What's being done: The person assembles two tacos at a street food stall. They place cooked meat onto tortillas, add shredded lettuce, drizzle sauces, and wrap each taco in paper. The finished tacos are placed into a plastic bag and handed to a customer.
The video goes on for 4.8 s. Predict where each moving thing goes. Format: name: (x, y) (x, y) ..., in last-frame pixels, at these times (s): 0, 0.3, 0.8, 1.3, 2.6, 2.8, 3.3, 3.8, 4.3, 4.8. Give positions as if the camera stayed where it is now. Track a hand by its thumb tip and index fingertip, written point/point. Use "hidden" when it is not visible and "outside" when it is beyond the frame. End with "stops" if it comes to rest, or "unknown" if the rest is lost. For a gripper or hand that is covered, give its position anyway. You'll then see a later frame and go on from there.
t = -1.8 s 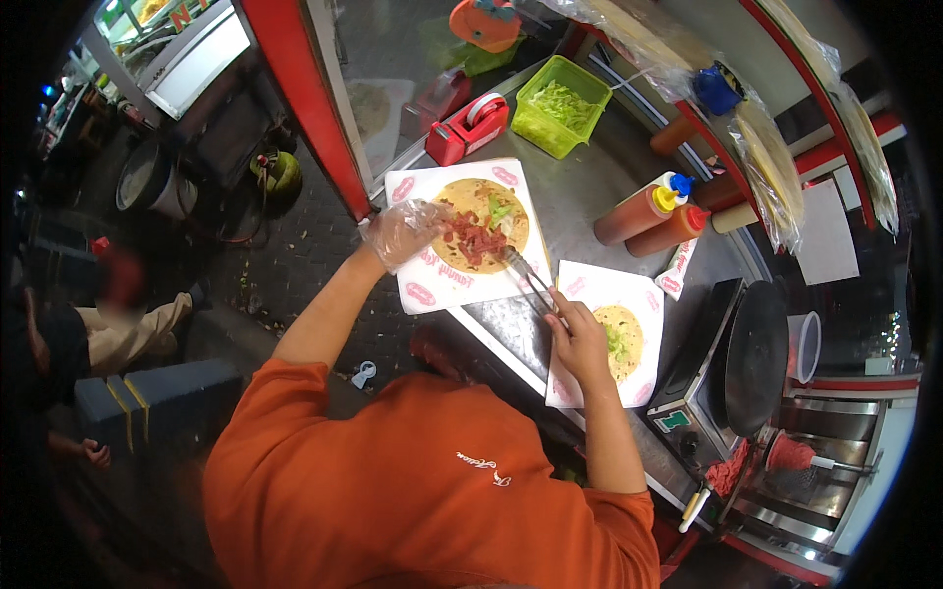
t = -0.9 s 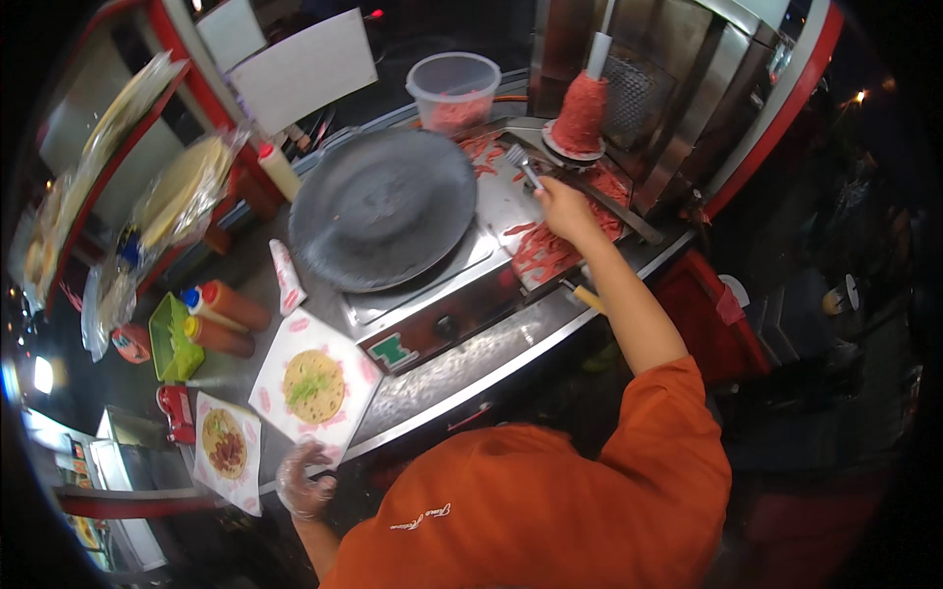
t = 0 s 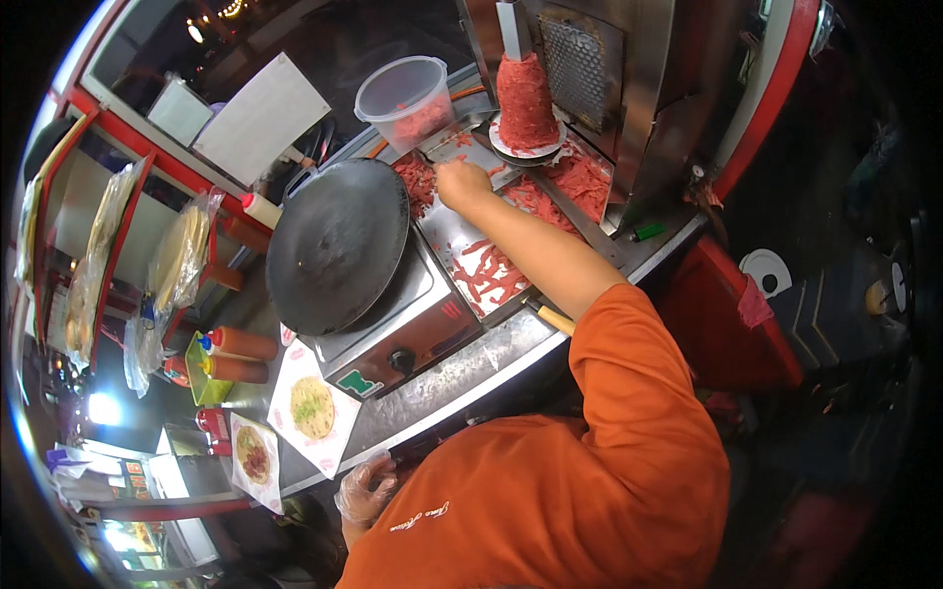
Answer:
metal serving tongs: (429, 163) (431, 167) (433, 173) (307, 330) (495, 175) (456, 188) (462, 167) (317, 390) (384, 335) (468, 179)
portion of red meat strips: (415, 183) (416, 175) (408, 180) (242, 370) hidden hidden (315, 418) stops
left hand: (393, 479)/(383, 458) (390, 474)/(381, 454) (361, 480)/(360, 465) (328, 436)/(294, 425) (335, 416)/(326, 411) (330, 414)/(325, 411) (311, 460)/(304, 458) (319, 431)/(310, 422) (300, 422)/(294, 414) (285, 423)/(282, 416)
right hand: (439, 181)/(437, 176) (424, 197)/(418, 188) (444, 182)/(444, 173) (337, 331)/(310, 323) (515, 194)/(516, 184) (479, 204)/(481, 193) (479, 180)/(484, 178) (356, 394)/(338, 385) (399, 378)/(401, 345) (477, 201)/(492, 199)

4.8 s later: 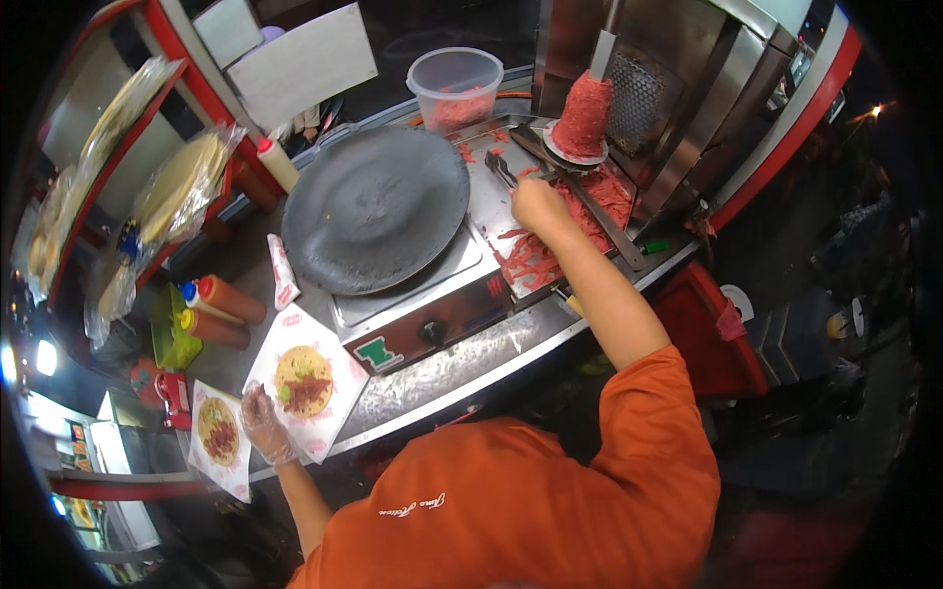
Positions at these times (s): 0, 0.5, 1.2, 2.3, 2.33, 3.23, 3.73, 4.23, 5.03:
metal serving tongs: (504, 172) (481, 162) (498, 182) (495, 210) (494, 204) (238, 402) (255, 418) (274, 358) (521, 230)
left hand: (263, 398)/(260, 389) (262, 403)/(256, 393) (273, 392)/(269, 385) (291, 420)/(285, 412) (292, 418)/(287, 410) (221, 457)/(220, 455) (213, 446)/(207, 440) (253, 462)/(237, 462) (214, 351)/(190, 355)
right hand: (510, 194)/(521, 196) (488, 180)/(495, 178) (520, 197)/(523, 199) (524, 238)/(511, 216) (525, 231)/(513, 210) (268, 411)/(250, 398) (268, 441)/(256, 414) (300, 396)/(292, 363) (540, 243)/(548, 215)

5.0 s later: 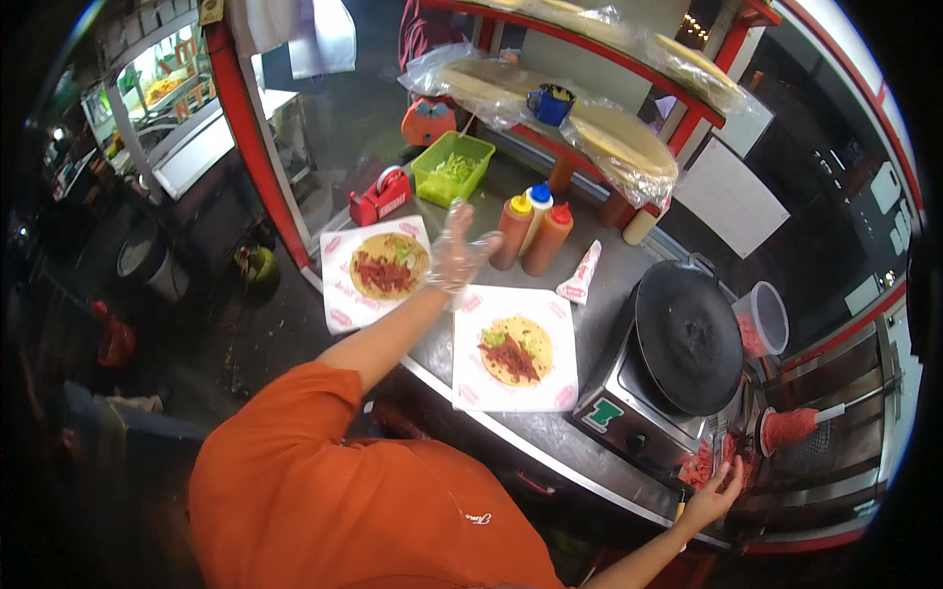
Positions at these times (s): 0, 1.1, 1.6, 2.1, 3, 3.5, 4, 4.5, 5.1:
yellow-capped sauce squeeze bottle: (511, 233) (529, 476) (543, 483) (509, 503) (592, 394) (605, 377) (442, 248) (402, 294) (482, 212)
red-capped sauce squeeze bottle: (548, 240) (548, 240) (548, 240) (548, 240) (548, 240) (548, 240) (548, 240) (548, 240) (533, 275)
left hand: (493, 242)/(461, 208) (483, 214)/(486, 212) (477, 215)/(485, 196) (480, 210)/(485, 209) (372, 431)/(375, 433) (395, 393)/(404, 387) (383, 406)/(406, 413) (434, 251)/(454, 254) (523, 314)/(542, 270)
right hand: (719, 463)/(735, 455) (587, 483)/(573, 455) (595, 484)/(580, 460) (562, 511)/(549, 489) (587, 380)/(617, 373) (603, 356)/(620, 354) (449, 230)/(459, 231) (381, 310)/(428, 253) (519, 291)/(548, 272)

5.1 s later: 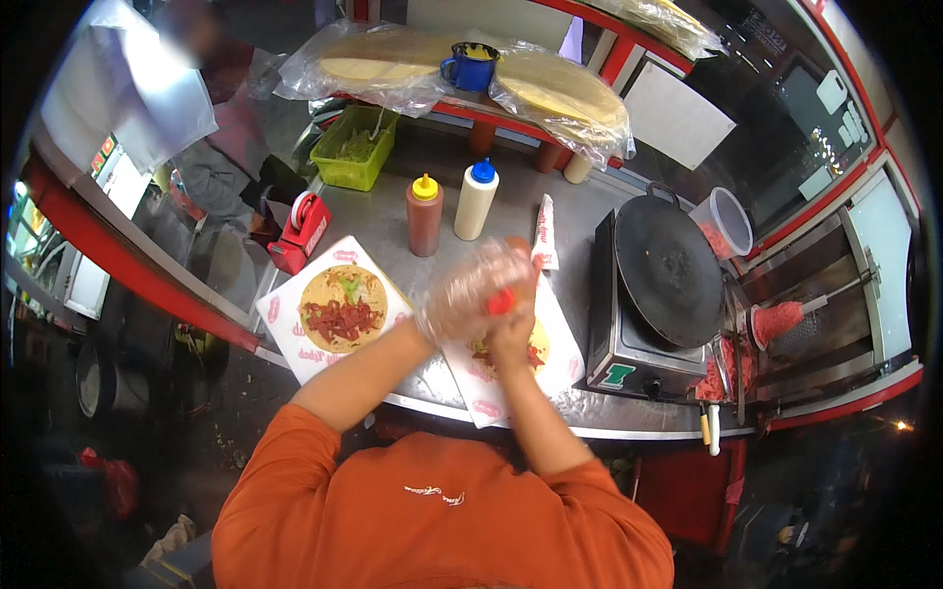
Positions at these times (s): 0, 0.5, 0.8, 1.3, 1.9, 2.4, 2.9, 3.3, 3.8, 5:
red-capped sauce squeeze bottle: (510, 274) (468, 306) (360, 267) (376, 308) (378, 210) stops
blue-capped mayonnaise squeeze bottle: (474, 200) (474, 200) (474, 200) (474, 200) (488, 264) (573, 312) (588, 326) (577, 314) (545, 317) (578, 290)
left hand: (516, 321)/(523, 272) (427, 461)/(438, 443) (365, 445)/(376, 433) (384, 283)/(401, 276) (479, 315)/(489, 278) (456, 472)/(469, 445) (360, 464)/(354, 462) (340, 425)/(333, 420) (337, 450)/(332, 442) (336, 419)/(334, 418)
right hand: (499, 293)/(520, 260) (461, 293)/(470, 274) (349, 260)/(367, 240) (407, 352)/(419, 276) (464, 303)/(491, 262) (580, 299)/(588, 279) (578, 317)/(592, 302) (573, 299)/(586, 289) (545, 300)/(561, 290) (549, 282)/(567, 269)

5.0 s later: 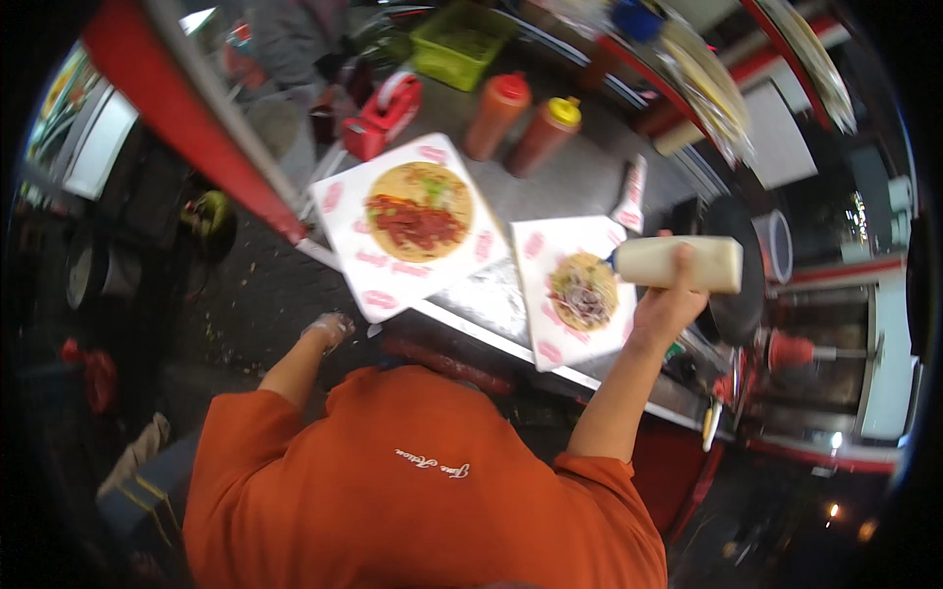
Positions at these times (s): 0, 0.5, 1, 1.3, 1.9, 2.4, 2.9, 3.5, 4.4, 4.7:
blue-capped mayonnaise squeeze bottle: (676, 264) (533, 184) (518, 148) (505, 134) (441, 150) (520, 166) (496, 192) (580, 156) (573, 140) (573, 140)
larger tortilla with meat and lettuce: (418, 214) (418, 214) (418, 214) (418, 214) (418, 214) (418, 214) (418, 214) (418, 214) (435, 203) (432, 216)
left hand: (353, 328)/(349, 326) (311, 374)/(307, 373) (311, 343)/(309, 341) (306, 358)/(305, 356) (304, 372)/(305, 373) (335, 246)/(347, 236) (369, 205)/(367, 203) (383, 216)/(386, 205) (397, 199)/(391, 193) (393, 224)/(406, 217)
right hand: (661, 248)/(672, 240) (520, 171)/(537, 157) (500, 141)/(519, 126) (472, 137)/(499, 117) (439, 145)/(457, 128) (479, 158)/(510, 144) (494, 175)/(516, 165) (532, 174)/(553, 163) (427, 151)/(435, 146) (426, 163)/(429, 152)

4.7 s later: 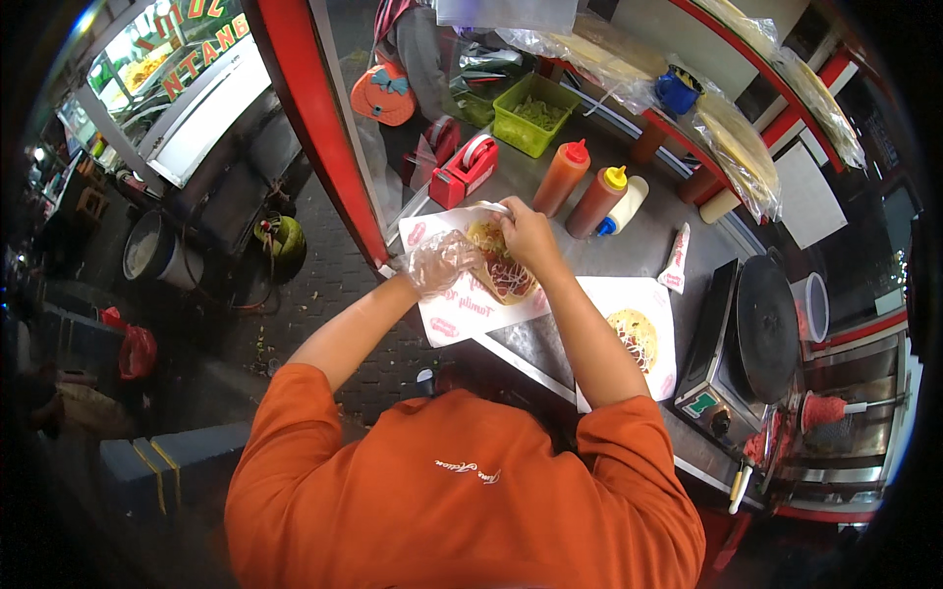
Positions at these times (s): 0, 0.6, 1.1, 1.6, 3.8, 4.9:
larger tortilla with meat and lettuce: (500, 264) (499, 271) (483, 299) (474, 299) hidden hidden
white printed wrapping paper: (480, 272) (475, 275) (471, 274) (478, 268) (460, 281) (474, 275)
left hand: (463, 268)/(476, 262) (481, 275)/(491, 255) (462, 312)/(472, 289) (449, 312)/(473, 298) (416, 285)/(416, 282) (450, 272)/(453, 264)
right hand: (498, 217)/(502, 208) (501, 232)/(515, 221) (511, 244)/(527, 221) (466, 333)/(458, 320) (485, 295)/(481, 286) (491, 282)/(493, 262)

